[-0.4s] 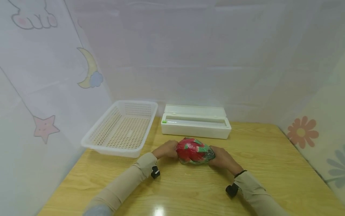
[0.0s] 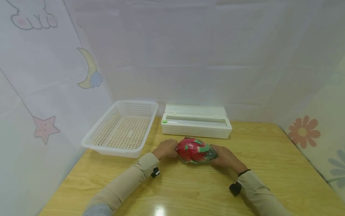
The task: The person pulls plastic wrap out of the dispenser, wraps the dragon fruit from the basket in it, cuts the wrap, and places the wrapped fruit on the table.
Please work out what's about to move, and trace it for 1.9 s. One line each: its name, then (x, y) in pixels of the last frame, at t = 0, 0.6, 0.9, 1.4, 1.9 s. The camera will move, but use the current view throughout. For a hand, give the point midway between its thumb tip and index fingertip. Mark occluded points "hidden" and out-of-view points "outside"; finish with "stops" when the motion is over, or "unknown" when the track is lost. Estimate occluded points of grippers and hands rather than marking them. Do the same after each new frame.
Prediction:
right hand: (214, 159) (215, 153) (215, 151) (214, 148) (212, 154)

